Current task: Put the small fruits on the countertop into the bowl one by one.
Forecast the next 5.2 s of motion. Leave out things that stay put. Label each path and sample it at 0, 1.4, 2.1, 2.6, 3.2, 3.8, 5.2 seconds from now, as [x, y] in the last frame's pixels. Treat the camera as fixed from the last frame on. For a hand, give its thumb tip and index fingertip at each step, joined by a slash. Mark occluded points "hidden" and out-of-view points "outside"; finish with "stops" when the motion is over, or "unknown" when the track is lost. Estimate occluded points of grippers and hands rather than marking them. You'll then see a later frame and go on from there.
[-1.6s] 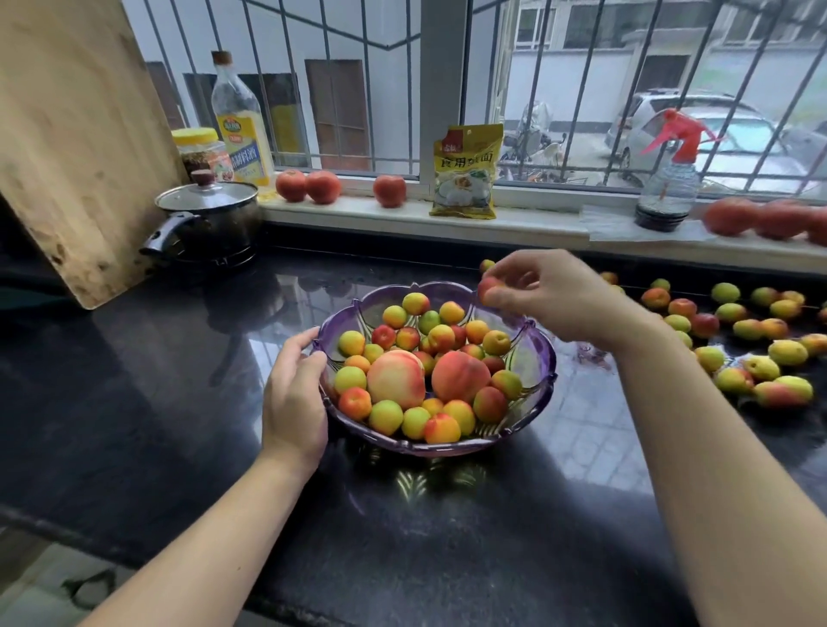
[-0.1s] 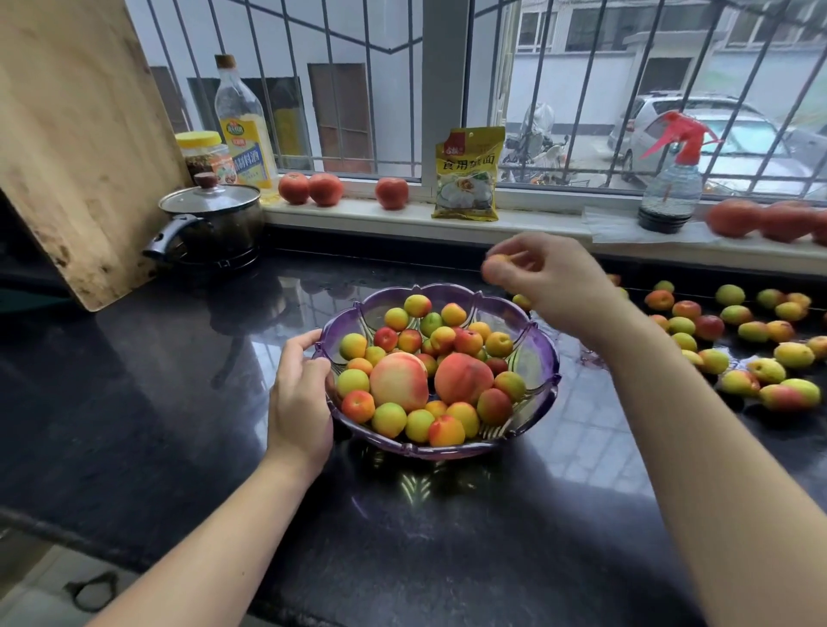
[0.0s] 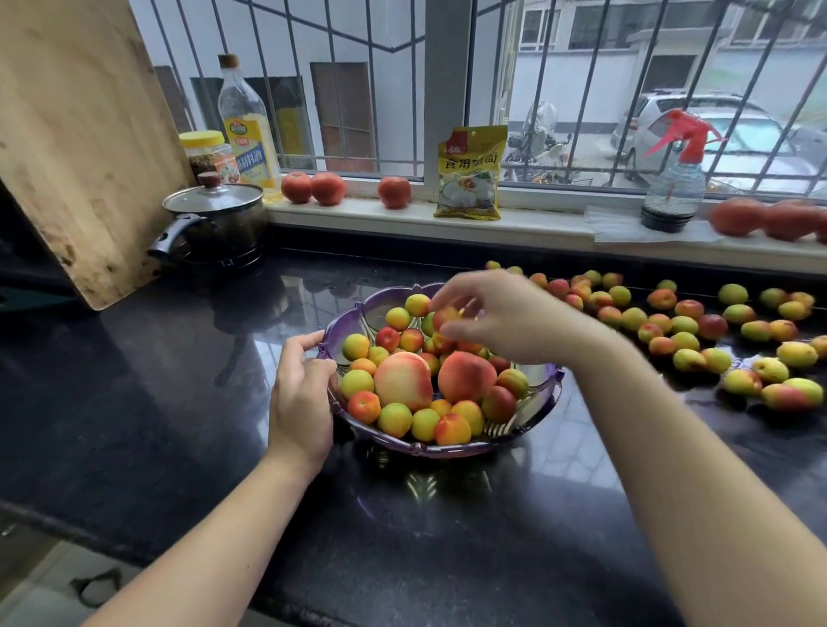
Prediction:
purple plastic bowl: [441, 374] [423, 361] [424, 360] [395, 350] [393, 343] [408, 350] [416, 349]
small yellow-orange fruit: [446, 318] [437, 303] stops
small dull red fruit: hidden hidden hidden [489, 267] [455, 287] [415, 311] [408, 330]
left hand: [328, 364]/[336, 339] [316, 361]/[315, 321] [316, 360]/[317, 318] [304, 362]/[287, 311] [303, 364]/[284, 310] [322, 363]/[298, 315] [320, 361]/[306, 316]
right hand: [438, 322]/[428, 304] [521, 307]/[529, 294] [457, 265]/[452, 260] [499, 262]/[474, 297] [491, 271]/[495, 258] [414, 312]/[407, 298] [509, 297]/[515, 288]

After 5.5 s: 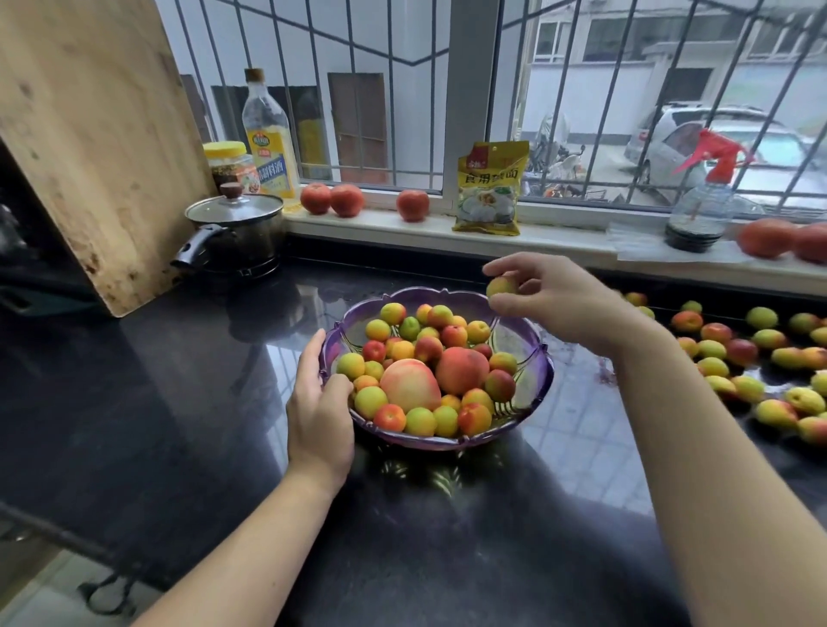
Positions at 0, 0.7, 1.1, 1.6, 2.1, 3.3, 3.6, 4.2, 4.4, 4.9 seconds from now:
small yellow-green fruit: [501, 288] [504, 336] stops
small green fruit: [532, 290] [532, 290] [532, 290] [516, 300] [494, 314] [487, 333] stops
right hand: [487, 303]/[481, 274] [561, 326]/[550, 320] [510, 312]/[518, 279] [520, 302]/[527, 306] [487, 322]/[483, 290] [585, 348]/[583, 330] [589, 361]/[589, 353] [451, 351]/[450, 344] [549, 276]/[538, 279] [542, 317]/[545, 292]

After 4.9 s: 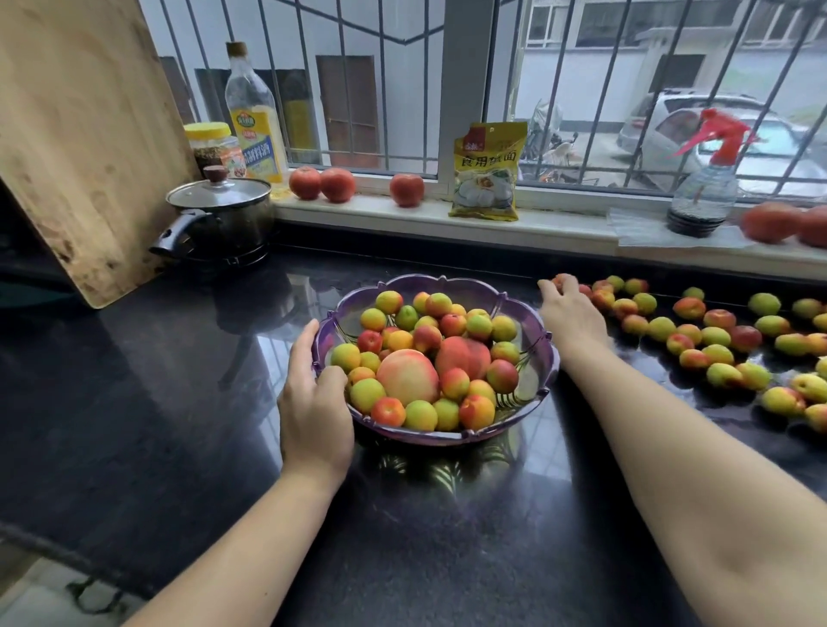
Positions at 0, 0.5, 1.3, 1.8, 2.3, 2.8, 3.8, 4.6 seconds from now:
purple plastic bowl: [435, 361] [435, 361] [428, 357] [462, 354] [461, 355] [476, 361] [485, 360] [489, 366]
small green and red fruit: hidden hidden hidden hidden hidden [720, 347] [562, 408] [562, 408]
left hand: [333, 367]/[319, 318] [332, 363]/[319, 317] [336, 368]/[319, 321] [361, 376]/[351, 372] [390, 382]/[382, 343] [399, 386]/[393, 345] [343, 291]/[372, 287] [398, 307]/[419, 288]
right hand: [542, 305]/[545, 279] [544, 300]/[552, 306] [613, 343]/[594, 334] [730, 410]/[726, 371] [704, 404]/[703, 400] [755, 328]/[724, 345] [667, 376]/[651, 360] [567, 304]/[567, 291]

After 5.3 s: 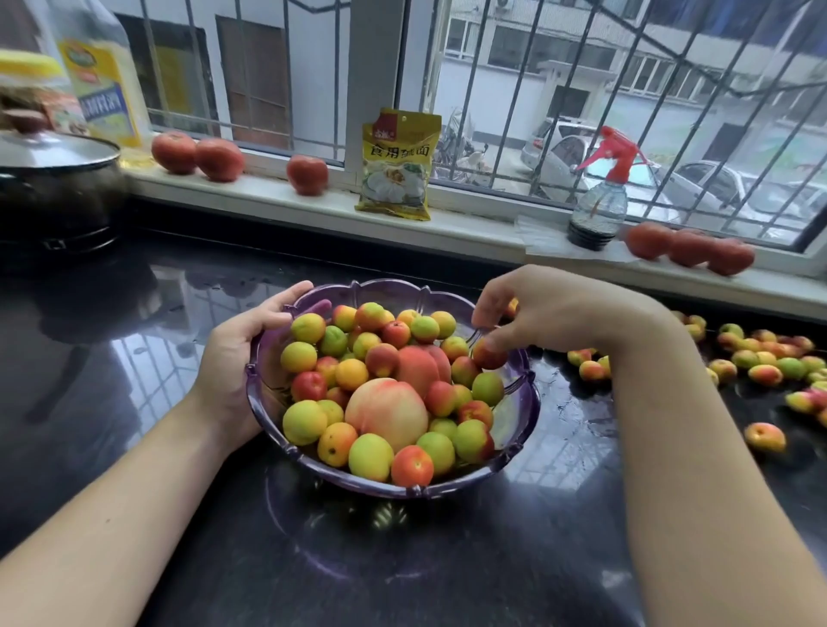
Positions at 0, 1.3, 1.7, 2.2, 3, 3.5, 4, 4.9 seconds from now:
small yellow and red fruit: hidden hidden hidden hidden hidden [510, 307] [507, 309] [462, 365]
right hand: [480, 342]/[474, 325] [454, 315]/[456, 297] [486, 261]/[486, 268] [518, 328]/[527, 301] [443, 350]/[433, 324] [532, 278]/[510, 265] [503, 317]/[511, 297] [436, 340]/[476, 338]

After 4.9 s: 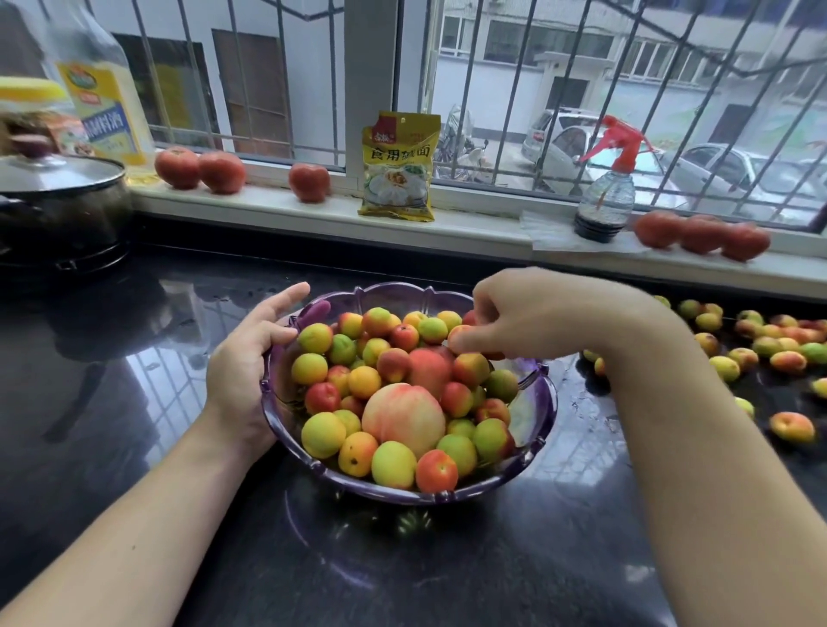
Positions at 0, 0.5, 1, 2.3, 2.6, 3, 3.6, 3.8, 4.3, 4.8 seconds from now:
purple plastic bowl: [408, 393] [410, 394] [408, 390] [405, 388] [406, 389] [408, 389] [408, 388] [426, 387] [472, 393] [473, 391]
small yellow fruit: hidden [514, 294] [517, 287] [494, 397] stops
small green and dark red fruit: hidden hidden hidden hidden hidden [704, 391] [598, 397] stops
small pinkish-red fruit: hidden hidden hidden hidden hidden hidden [746, 440] [726, 432] [688, 419] [673, 389]
left hand: [289, 334]/[308, 291] [289, 337]/[314, 299] [288, 340]/[313, 300] [297, 346]/[337, 317] [297, 349]/[339, 315] [300, 348]/[336, 311] [298, 350]/[335, 314] [320, 359]/[336, 312] [365, 383]/[356, 319] [359, 377]/[366, 324]
right hand: [447, 344]/[487, 339] [513, 314]/[509, 274] [513, 288]/[517, 276] [602, 396]/[611, 350] [620, 403]/[617, 374] [660, 419]/[662, 405] [593, 360]/[585, 346] [671, 416]/[660, 386] [690, 422]/[701, 390] [676, 365]/[681, 356]

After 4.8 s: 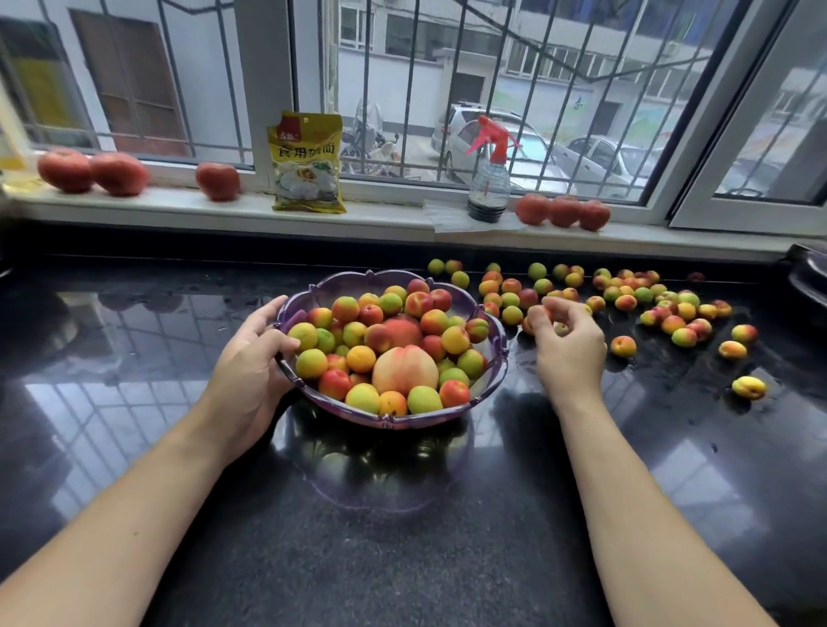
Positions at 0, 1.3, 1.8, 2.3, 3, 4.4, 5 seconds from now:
purple plastic bowl: [390, 349] [389, 350] [390, 350] [370, 351] [329, 337] [376, 372] [383, 369]
small pinkish-red fruit: [532, 323] [452, 300] [452, 300] [452, 300] [452, 300] hidden hidden
small yellow fruit with pink blush: hidden [564, 347] [458, 311] [414, 302] [414, 302] hidden hidden
small yellow-green fruit: [435, 266] [435, 266] [435, 266] [435, 266] [423, 261] [404, 298] [413, 300]
left hand: [290, 348]/[291, 305] [294, 351]/[295, 303] [298, 343]/[292, 298] [270, 349]/[280, 296] [235, 331]/[255, 282] [301, 446]/[279, 411] [319, 457]/[272, 399]
right hand: [535, 307]/[540, 301] [561, 360]/[564, 340] [467, 299]/[469, 288] [499, 301]/[490, 293] [427, 261]/[430, 247] [412, 300]/[408, 296] [518, 362]/[531, 318]

